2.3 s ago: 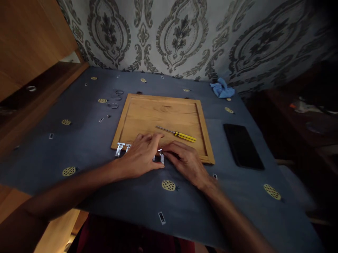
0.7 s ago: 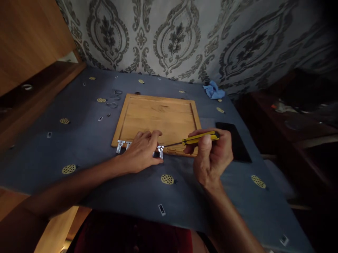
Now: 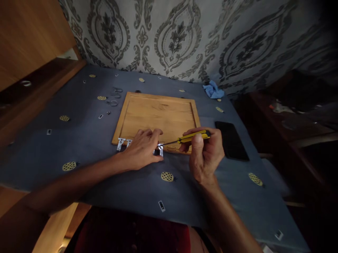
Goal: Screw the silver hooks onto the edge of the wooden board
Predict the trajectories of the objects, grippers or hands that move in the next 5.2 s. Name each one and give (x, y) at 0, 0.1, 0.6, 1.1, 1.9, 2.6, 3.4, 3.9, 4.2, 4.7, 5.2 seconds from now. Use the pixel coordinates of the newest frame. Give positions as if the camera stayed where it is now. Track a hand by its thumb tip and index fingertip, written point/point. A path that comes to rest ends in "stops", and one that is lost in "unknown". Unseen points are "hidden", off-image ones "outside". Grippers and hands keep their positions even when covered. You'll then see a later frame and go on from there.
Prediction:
yellow and black screwdriver: (187, 138) (186, 138) (185, 138) (178, 127) (179, 131) (184, 132) (177, 128) (179, 129) (177, 128) (175, 128) (186, 130)
right hand: (195, 133)/(191, 133) (193, 133)/(190, 134) (189, 134)/(188, 133) (170, 126)/(175, 129) (170, 130)/(181, 133) (175, 128)/(185, 134) (168, 129)/(177, 127) (170, 131)/(177, 127) (171, 131)/(176, 128) (168, 130)/(173, 129) (180, 124)/(192, 131)

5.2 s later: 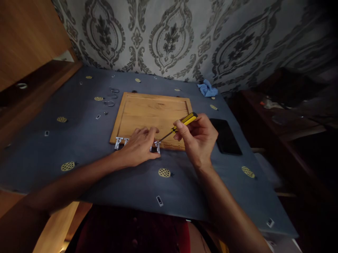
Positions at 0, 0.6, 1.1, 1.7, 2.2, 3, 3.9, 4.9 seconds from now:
yellow and black screwdriver: (180, 126) (175, 127) (166, 122) (174, 126) (171, 126) (178, 127) (171, 129) (176, 128)
right hand: (174, 121)/(185, 127) (169, 126)/(178, 126) (160, 121)/(171, 121) (170, 123)/(184, 124) (167, 126)/(169, 121) (172, 122)/(176, 124) (164, 129)/(170, 127) (168, 127)/(182, 131)

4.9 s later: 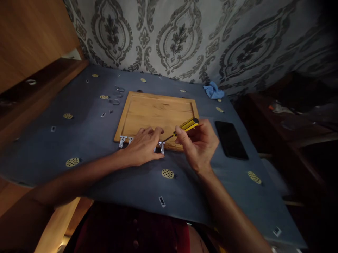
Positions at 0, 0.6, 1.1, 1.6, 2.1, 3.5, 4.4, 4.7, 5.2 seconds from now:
yellow and black screwdriver: (182, 129) (175, 129) (180, 127) stops
right hand: (174, 128)/(188, 132) (168, 134)/(172, 132) (173, 127)/(184, 130) (173, 128)/(185, 132) (169, 130)/(175, 126) (171, 128)/(180, 137) stops

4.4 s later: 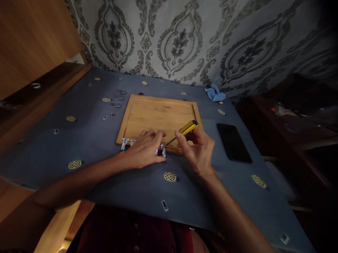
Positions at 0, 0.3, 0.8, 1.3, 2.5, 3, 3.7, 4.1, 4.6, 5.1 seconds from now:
right hand: (175, 132)/(183, 139) (174, 131)/(182, 140) (174, 132)/(183, 141) (173, 132)/(183, 141) (174, 134)/(181, 140) (172, 135)/(172, 133) (176, 133)/(182, 137) (172, 135)/(180, 143) (172, 138)/(172, 131) (178, 133)/(184, 139)

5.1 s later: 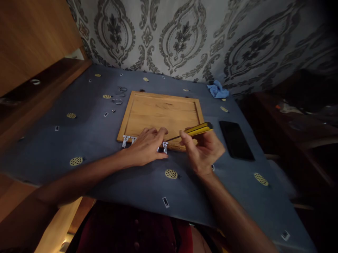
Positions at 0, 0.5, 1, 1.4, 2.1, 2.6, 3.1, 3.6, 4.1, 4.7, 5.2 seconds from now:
yellow and black screwdriver: (190, 132) (186, 131) (186, 128) (183, 131) (188, 131) (185, 131) (182, 130) (183, 131) (185, 130) (183, 134) (183, 135)
right hand: (180, 130)/(187, 136) (175, 131)/(184, 138) (178, 129)/(175, 127) (172, 132)/(177, 136) (177, 130)/(181, 134) (173, 131)/(179, 136) (173, 134)/(174, 129) (172, 132)/(181, 138) (174, 130)/(184, 139) (172, 134)/(176, 136) (168, 134)/(180, 143)

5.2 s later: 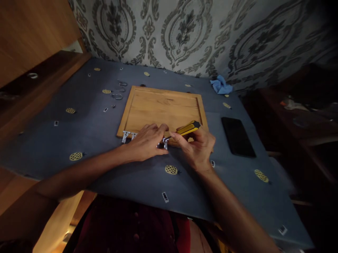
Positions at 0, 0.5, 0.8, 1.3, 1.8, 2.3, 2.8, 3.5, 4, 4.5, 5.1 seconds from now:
yellow and black screwdriver: (184, 130) (189, 128) (186, 129) (185, 127) (182, 125) (182, 126) (183, 125) (193, 127) (184, 129) (182, 127) (194, 127)
right hand: (169, 129)/(181, 138) (176, 126)/(183, 136) (173, 127)/(181, 137) (171, 133)/(172, 131) (169, 129)/(175, 135) (170, 128)/(173, 132) (172, 127)/(176, 133) (181, 125)/(185, 133) (173, 128)/(181, 138) (169, 132)/(170, 131) (179, 125)/(183, 130)

